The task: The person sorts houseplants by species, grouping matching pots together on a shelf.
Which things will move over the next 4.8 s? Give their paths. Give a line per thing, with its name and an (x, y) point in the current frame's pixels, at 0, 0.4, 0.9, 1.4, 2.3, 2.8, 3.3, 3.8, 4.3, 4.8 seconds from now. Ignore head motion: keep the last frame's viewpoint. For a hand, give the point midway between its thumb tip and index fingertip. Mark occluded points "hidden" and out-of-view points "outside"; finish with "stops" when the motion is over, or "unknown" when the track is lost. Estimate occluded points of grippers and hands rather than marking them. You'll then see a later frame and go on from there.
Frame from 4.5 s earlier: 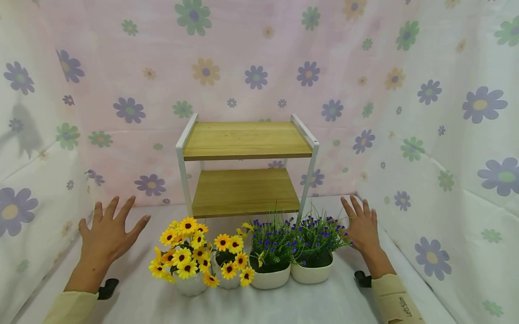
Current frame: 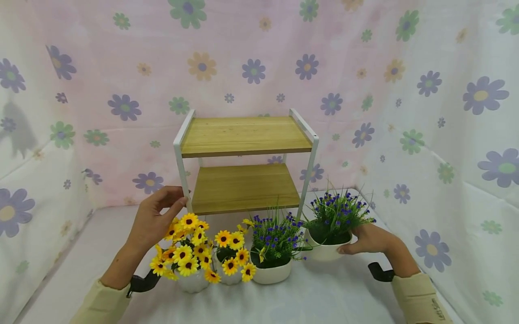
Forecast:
purple flowers in oval cream pot: (330, 230) (337, 222) (343, 206) (340, 180) (304, 132) (293, 112) (286, 106) stops
right hand: (335, 233) (340, 221) (345, 203) (342, 183) (309, 138) (296, 124) (288, 113) (286, 112) (296, 113) (313, 139)

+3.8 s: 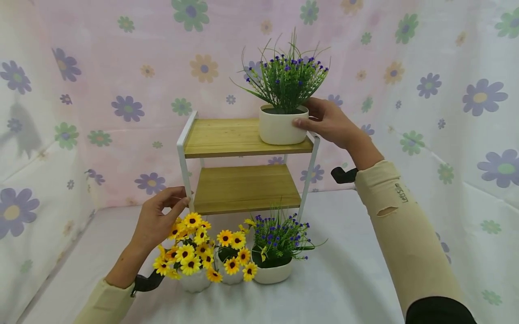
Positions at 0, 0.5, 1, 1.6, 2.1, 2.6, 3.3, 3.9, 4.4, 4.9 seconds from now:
purple flowers in oval cream pot: (273, 254) (273, 254) (273, 254) (273, 254) (273, 254) (273, 254) (273, 254) (277, 247) (281, 237) (276, 225)
right hand: (287, 112) (297, 114) (314, 140) (313, 189) (300, 221) (285, 247) (271, 255) (273, 252) (280, 243) (282, 230)

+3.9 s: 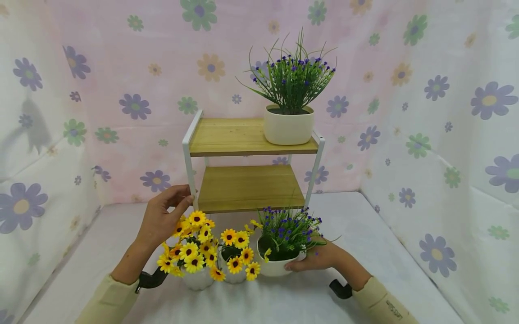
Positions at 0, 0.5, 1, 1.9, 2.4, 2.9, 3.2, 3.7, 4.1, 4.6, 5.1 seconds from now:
purple flowers in oval cream pot: (281, 248) (285, 237) (281, 225) (249, 149) (230, 114) (219, 109) stops
right hand: (276, 252) (283, 243) (286, 230) (257, 149) (232, 124) (224, 118) (224, 114) (228, 113) (235, 127) (253, 153) (264, 194)

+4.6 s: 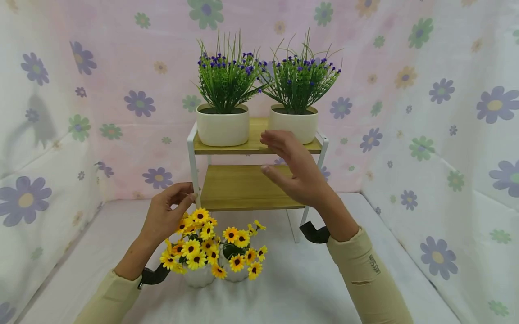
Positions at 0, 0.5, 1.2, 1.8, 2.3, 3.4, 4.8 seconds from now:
sparser yellow flowers in round white pot: (238, 253) (238, 253) (238, 253) (238, 253) (239, 253) (238, 255) (258, 216)
right hand: (257, 152) (268, 193) (261, 231) (248, 254) (236, 263) (234, 260) (256, 222)

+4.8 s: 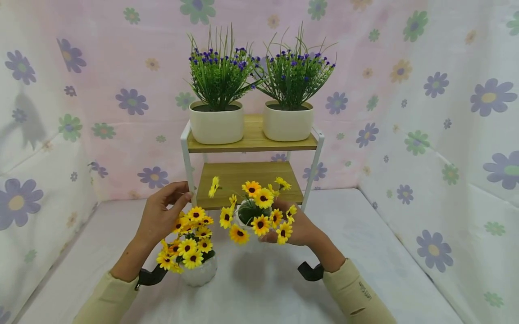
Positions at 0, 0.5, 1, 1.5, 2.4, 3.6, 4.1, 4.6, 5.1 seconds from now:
sparser yellow flowers in round white pot: (255, 214) (273, 188) (277, 180) (278, 176) stops
right hand: (253, 220) (271, 196) (275, 186) (276, 181) (280, 183) (226, 234) (200, 256) (184, 253) (190, 253)

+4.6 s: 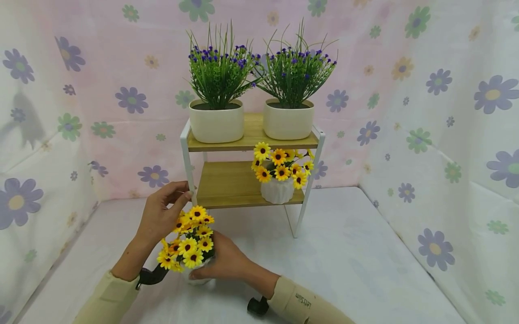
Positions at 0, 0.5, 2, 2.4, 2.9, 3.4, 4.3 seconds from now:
fuller yellow flowers in round white pot: (192, 248) (199, 247) (218, 188) (215, 179) (217, 177) (216, 175) hidden
right hand: (184, 252) (190, 252) (216, 201) (213, 190) (214, 185) (215, 182) unknown

